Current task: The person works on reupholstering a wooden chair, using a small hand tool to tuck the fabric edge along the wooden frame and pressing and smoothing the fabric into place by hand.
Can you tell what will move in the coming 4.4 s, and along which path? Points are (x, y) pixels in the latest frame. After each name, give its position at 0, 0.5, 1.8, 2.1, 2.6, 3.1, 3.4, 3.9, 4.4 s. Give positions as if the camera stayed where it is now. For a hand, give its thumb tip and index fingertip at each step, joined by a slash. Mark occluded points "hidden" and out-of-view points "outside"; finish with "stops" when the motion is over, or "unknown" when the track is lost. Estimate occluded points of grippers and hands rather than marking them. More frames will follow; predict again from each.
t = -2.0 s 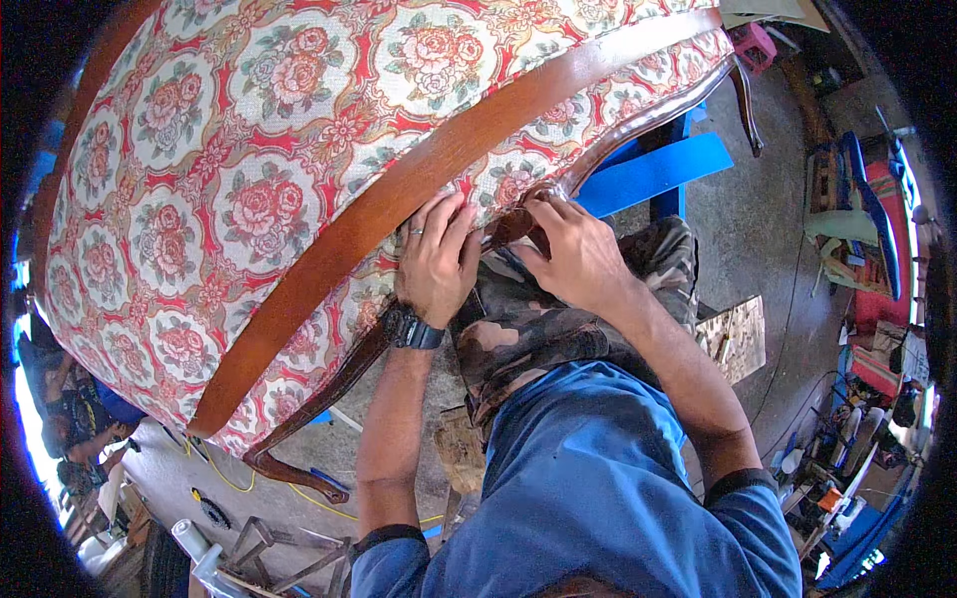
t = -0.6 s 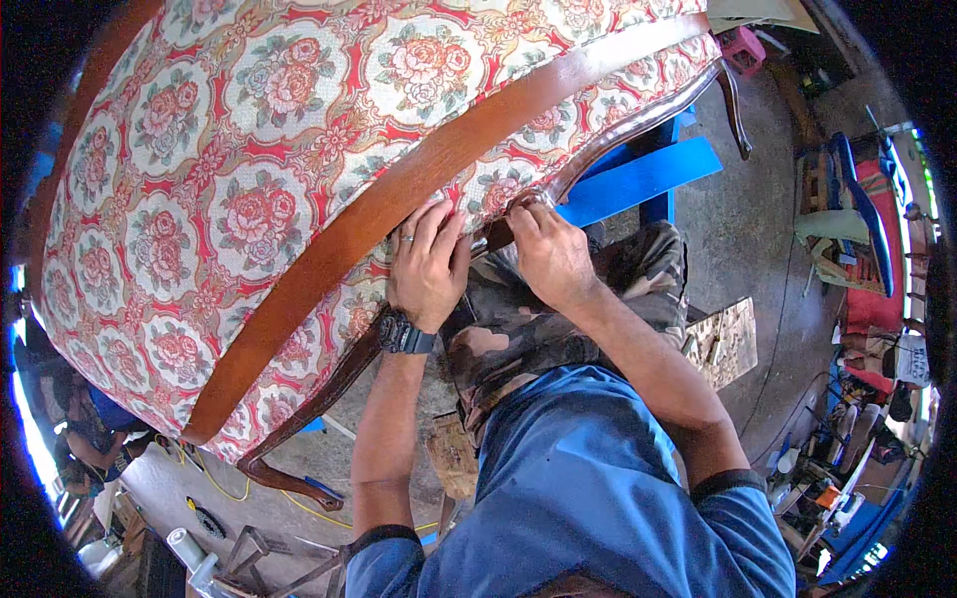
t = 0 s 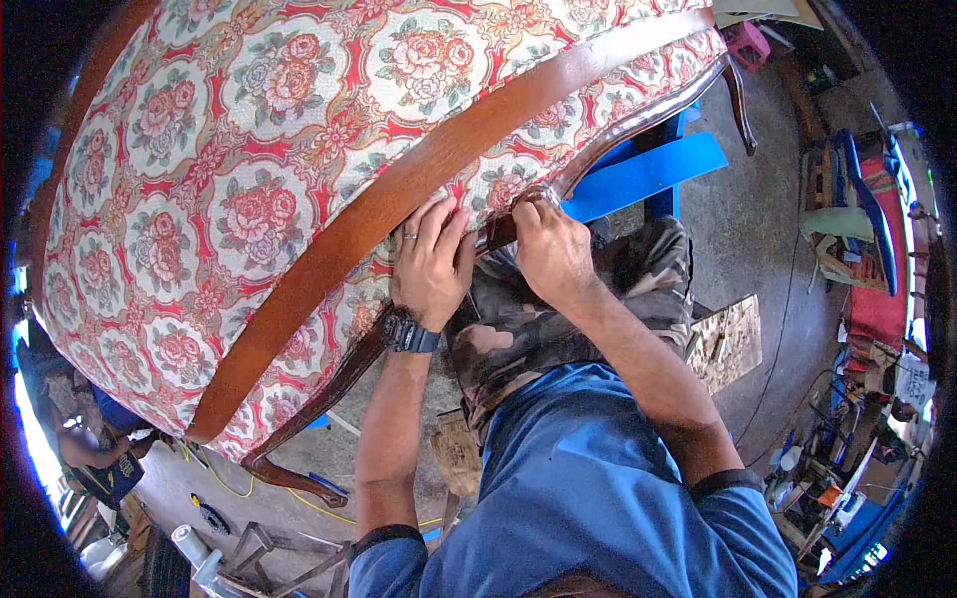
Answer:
left hand: (464, 237)/(463, 211) (465, 234)/(461, 212) (476, 217)/(472, 211) (466, 230)/(470, 219) (447, 210)/(452, 217) (443, 166)/(461, 184) (422, 177)/(441, 193) (448, 209)/(463, 224) (455, 210)/(469, 225)
right hand: (526, 226)/(525, 220) (513, 216)/(524, 219) (544, 260)/(546, 258) (542, 261)/(544, 259) (543, 261)/(543, 258) (541, 264)/(541, 260) (532, 233)/(533, 222) (517, 202)/(507, 184) (500, 191)/(494, 159)

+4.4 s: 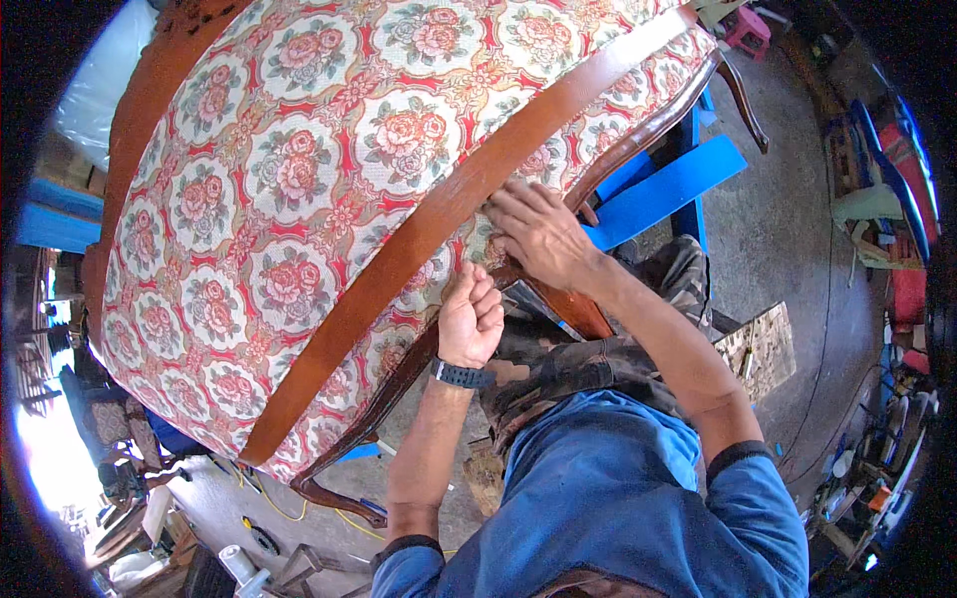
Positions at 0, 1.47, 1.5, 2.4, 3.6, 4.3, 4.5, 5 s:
curved upholstery needle with thread: hidden hidden hidden hidden hidden (522, 310) (513, 311) (517, 282)
left hand: (461, 262)/(474, 274) (423, 206)/(440, 226) (422, 204)/(440, 225) (477, 297)/(461, 258) (498, 417)/(487, 407) (471, 455)/(459, 440) (459, 445)/(451, 437) (444, 346)/(440, 342)
right hand: (499, 240)/(489, 211) (518, 267)/(513, 253) (519, 270)/(514, 256) (498, 344)/(488, 319) (536, 252)/(533, 255) (539, 312)/(539, 304) (533, 310)/(534, 303) (532, 282)/(532, 279)

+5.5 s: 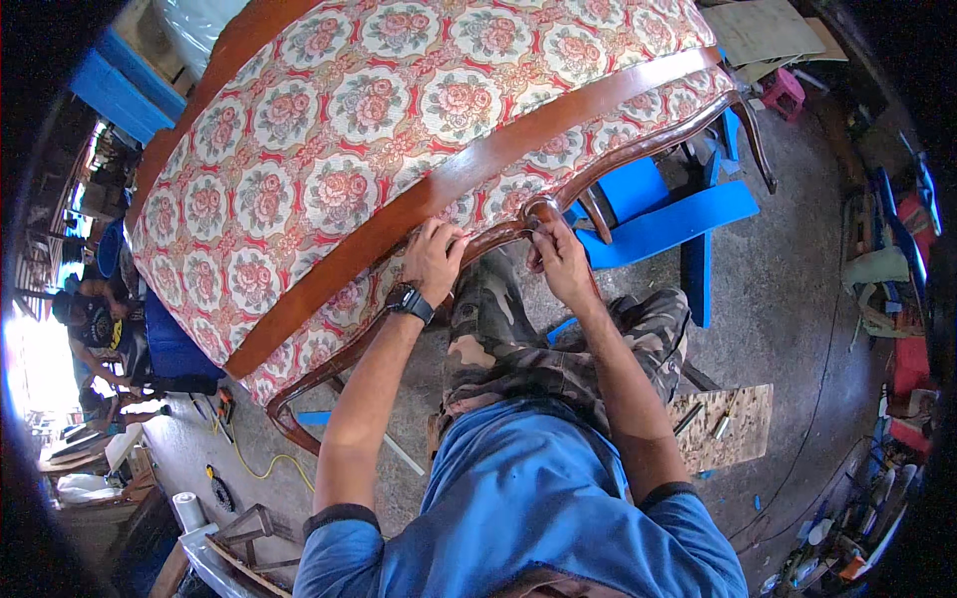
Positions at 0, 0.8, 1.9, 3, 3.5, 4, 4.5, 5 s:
curved upholstery needle with thread: (532, 221) (526, 208) (513, 246) (518, 221) (518, 222) (517, 222) (516, 223) (511, 250)
left hand: (464, 239)/(458, 232) (484, 229)/(485, 205) (499, 243)/(507, 233) (498, 241)/(503, 233) stops
right hand: (535, 233)/(537, 240) (527, 246)/(527, 241) (518, 265)/(511, 263) (525, 222)/(533, 226) (524, 223)/(532, 227) (522, 225)/(529, 228) stops

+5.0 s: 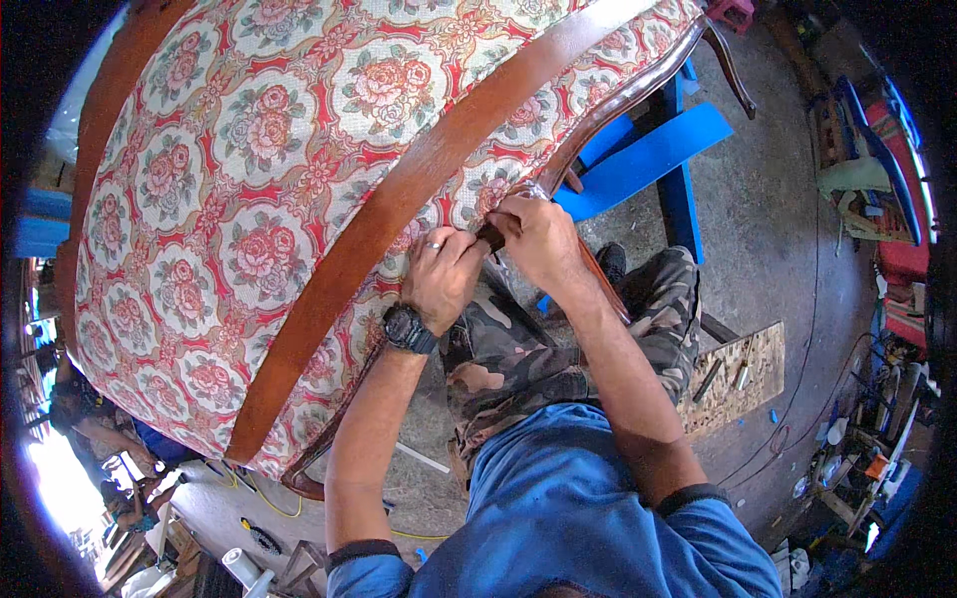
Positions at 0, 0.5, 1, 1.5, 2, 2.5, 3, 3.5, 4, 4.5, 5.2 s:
small metal thread snips with yellowish grip: (740, 375) (740, 375) (740, 375) (740, 375) (740, 375) (740, 375) (740, 375) (740, 375) (740, 375) (698, 356) (558, 297)
curved upholstery needle with thread: (495, 254) (500, 265) (505, 276) (511, 287) (523, 266) (529, 252) (513, 257) hidden hidden hidden hidden
left hand: (475, 256)/(480, 245) (455, 244)/(461, 222) (462, 283)/(463, 299) (470, 241)/(489, 231) (475, 248)/(490, 240) (511, 268)/(507, 255) (506, 266)/(499, 265) (469, 242)/(461, 240) (411, 289)/(401, 279) (443, 279)/(435, 271) (443, 276)/(439, 269)
right hand: (499, 214)/(504, 216) (504, 218)/(506, 210) (478, 305)/(477, 286) (516, 286)/(514, 289) (538, 255)/(531, 270) (551, 243)/(542, 261) (531, 251)/(521, 266) (521, 216)/(518, 227) (522, 154)/(527, 149) (739, 374)/(747, 377) (578, 303)/(570, 273)

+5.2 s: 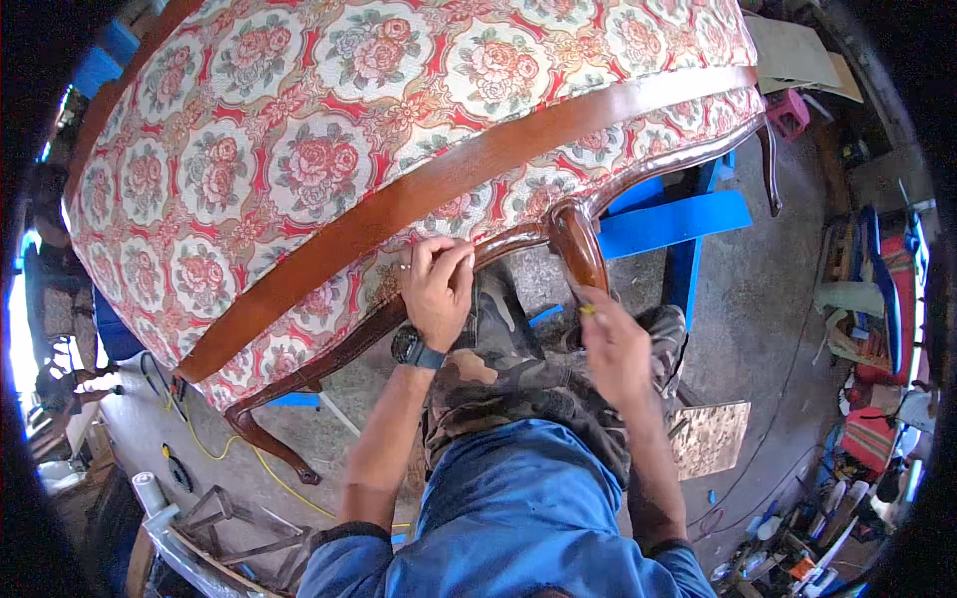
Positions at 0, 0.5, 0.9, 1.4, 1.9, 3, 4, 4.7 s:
small metal thread snips with yellowish grip: (582, 302) (515, 251) (515, 249) (505, 252) (507, 250) (493, 240) (497, 251) (496, 249)
left hand: (468, 255)/(467, 248) (511, 253)/(531, 248) (506, 255)/(526, 242) (502, 269)/(516, 268) (500, 255)/(518, 265) (496, 260)/(506, 256) (494, 261)/(508, 266) (501, 265)/(516, 270)
right hand: (586, 319)/(586, 290) (536, 278)/(528, 248) (535, 272)/(526, 245) (516, 286)/(514, 253) (524, 284)/(517, 253) (510, 275)/(506, 245) (512, 290)/(508, 254) (516, 289)/(512, 252)

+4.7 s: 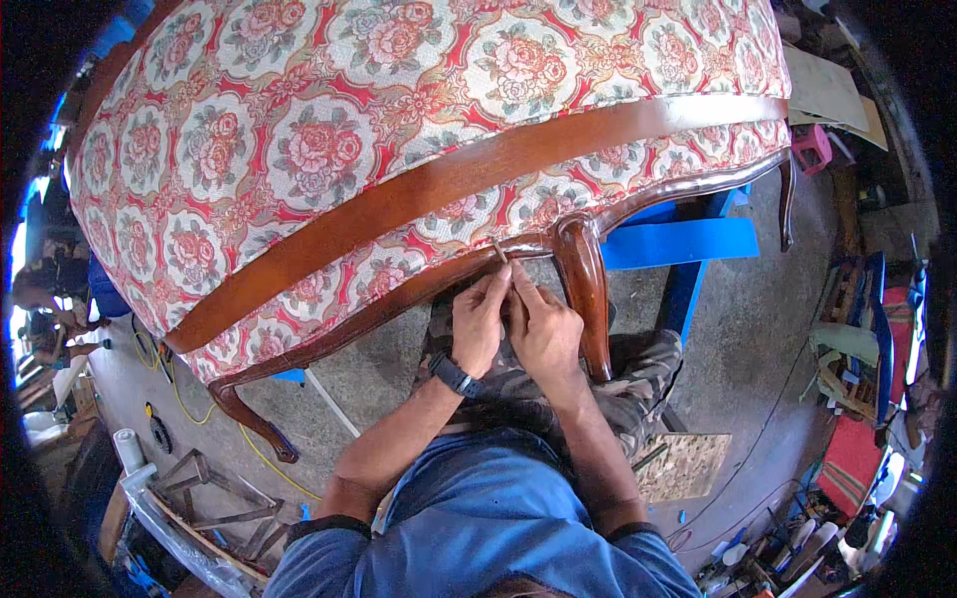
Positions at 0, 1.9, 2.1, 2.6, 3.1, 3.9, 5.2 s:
left hand: (503, 271)/(518, 277) (474, 234)/(465, 232) (475, 230)/(466, 231) (472, 238)/(469, 232) (471, 238)/(469, 231) (476, 236)/(473, 231) (482, 227)/(476, 224)
right hand: (516, 297)/(517, 260) (502, 286)/(512, 300) (505, 278)/(505, 303) (507, 286)/(513, 299) (504, 283)/(515, 297) (506, 274)/(514, 263) (508, 273)/(511, 294)

